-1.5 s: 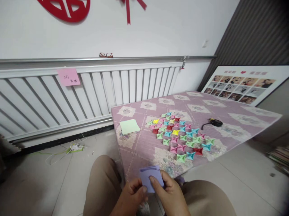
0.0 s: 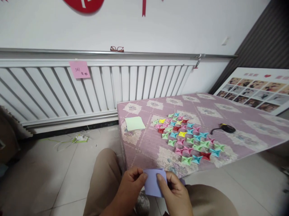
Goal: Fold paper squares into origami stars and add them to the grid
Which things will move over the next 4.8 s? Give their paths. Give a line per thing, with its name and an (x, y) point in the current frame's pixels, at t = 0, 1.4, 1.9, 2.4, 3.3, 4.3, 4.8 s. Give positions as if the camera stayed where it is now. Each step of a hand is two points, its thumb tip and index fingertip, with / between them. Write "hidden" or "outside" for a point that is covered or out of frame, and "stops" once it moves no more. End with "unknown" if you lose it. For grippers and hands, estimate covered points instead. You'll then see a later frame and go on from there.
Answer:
purple origami paper: (154, 182) (155, 178) (156, 175) (152, 178) (144, 166) (146, 169) (147, 167)
left hand: (149, 173)/(144, 179) (153, 180)/(151, 188) (150, 184)/(147, 192) (153, 185)/(150, 190) (147, 175)/(146, 175) (149, 179)/(144, 184) (150, 179)/(146, 183)
right hand: (157, 175)/(157, 182) (160, 166)/(161, 174) (162, 164)/(162, 172) (155, 164)/(158, 174) (149, 173)/(152, 184) (156, 170)/(157, 182) (149, 174)/(149, 182)

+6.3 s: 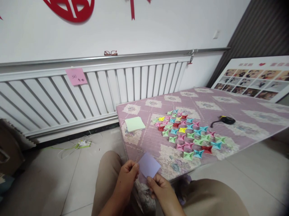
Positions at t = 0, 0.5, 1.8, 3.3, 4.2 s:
purple origami paper: (149, 166) (149, 166) (156, 165) (157, 157) (157, 156)
left hand: (139, 163)/(136, 172) (152, 171)/(150, 171) (155, 155)/(153, 157) (156, 170)/(159, 164) (156, 170)/(160, 166)
right hand: (147, 175)/(152, 186) (146, 176)/(149, 184) (155, 174)/(159, 184) (157, 167)/(157, 172) (160, 154)/(160, 148)

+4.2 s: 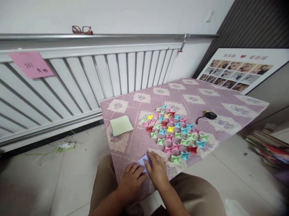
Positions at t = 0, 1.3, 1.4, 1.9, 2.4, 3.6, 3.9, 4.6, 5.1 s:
left hand: (143, 181)/(147, 175) (143, 183)/(147, 174) (143, 183)/(147, 174) (137, 165)/(140, 162) (138, 164)/(139, 165) (138, 166)/(138, 167) (137, 166)/(138, 167) (137, 168)/(138, 166) (139, 172)/(145, 167)
right hand: (147, 161)/(148, 154) (148, 164)/(147, 164) (149, 164)/(148, 164) (150, 165)/(149, 166) (151, 166)/(150, 168) (152, 168)/(151, 172) (152, 168)/(151, 172) (152, 172)/(150, 171) (156, 174)/(152, 168)

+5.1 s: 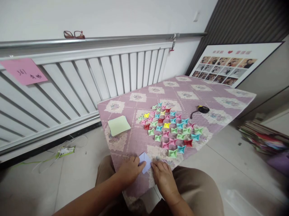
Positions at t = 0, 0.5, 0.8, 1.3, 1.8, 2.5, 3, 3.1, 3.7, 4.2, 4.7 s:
left hand: (138, 169)/(144, 163) (136, 168)/(141, 162) (132, 166)/(136, 161) (132, 166)/(136, 160) (131, 167)/(136, 160) (140, 167)/(139, 164) (141, 166)/(139, 164) (141, 166)/(140, 164) (137, 158)/(138, 162) (137, 161)/(135, 160) (140, 172)/(143, 166)
right hand: (155, 168)/(150, 163) (150, 172)/(143, 164) (148, 172)/(142, 163) (150, 172)/(148, 164) (152, 173)/(149, 165) (146, 174)/(147, 163) (151, 166)/(148, 166) (151, 166)/(149, 166) (151, 161)/(150, 160) (150, 162)/(149, 165) (148, 174)/(144, 165)

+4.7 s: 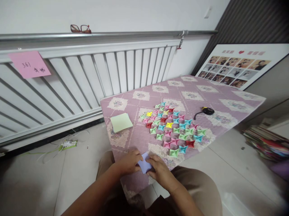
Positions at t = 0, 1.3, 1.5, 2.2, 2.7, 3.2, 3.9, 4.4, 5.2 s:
left hand: (140, 168)/(144, 163) (142, 171)/(144, 163) (142, 168)/(144, 164) (141, 162)/(142, 163) (138, 160)/(139, 161) (139, 158)/(139, 160) (140, 157)/(138, 157) (140, 157)/(139, 156) (141, 158)/(142, 157)
right hand: (149, 171)/(145, 162) (148, 168)/(145, 165) (148, 166)/(146, 166) (149, 166)/(149, 167) (150, 163)/(151, 167) (151, 161)/(153, 165) (151, 160)/(154, 164) stops

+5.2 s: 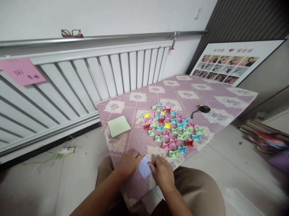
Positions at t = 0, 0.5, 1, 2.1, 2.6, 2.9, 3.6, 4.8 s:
left hand: (141, 162)/(142, 161) (144, 167)/(146, 166) (136, 169)/(140, 165) (134, 168)/(138, 164) (144, 167)/(145, 167) (141, 170)/(146, 168) (145, 167)/(146, 167) (145, 162)/(144, 164)
right hand: (151, 162)/(154, 165) (151, 169)/(146, 164) (151, 173)/(146, 166) (149, 174)/(145, 169) (151, 175)/(145, 170) (150, 172)/(148, 172) (153, 169)/(151, 169) (152, 163)/(154, 166)

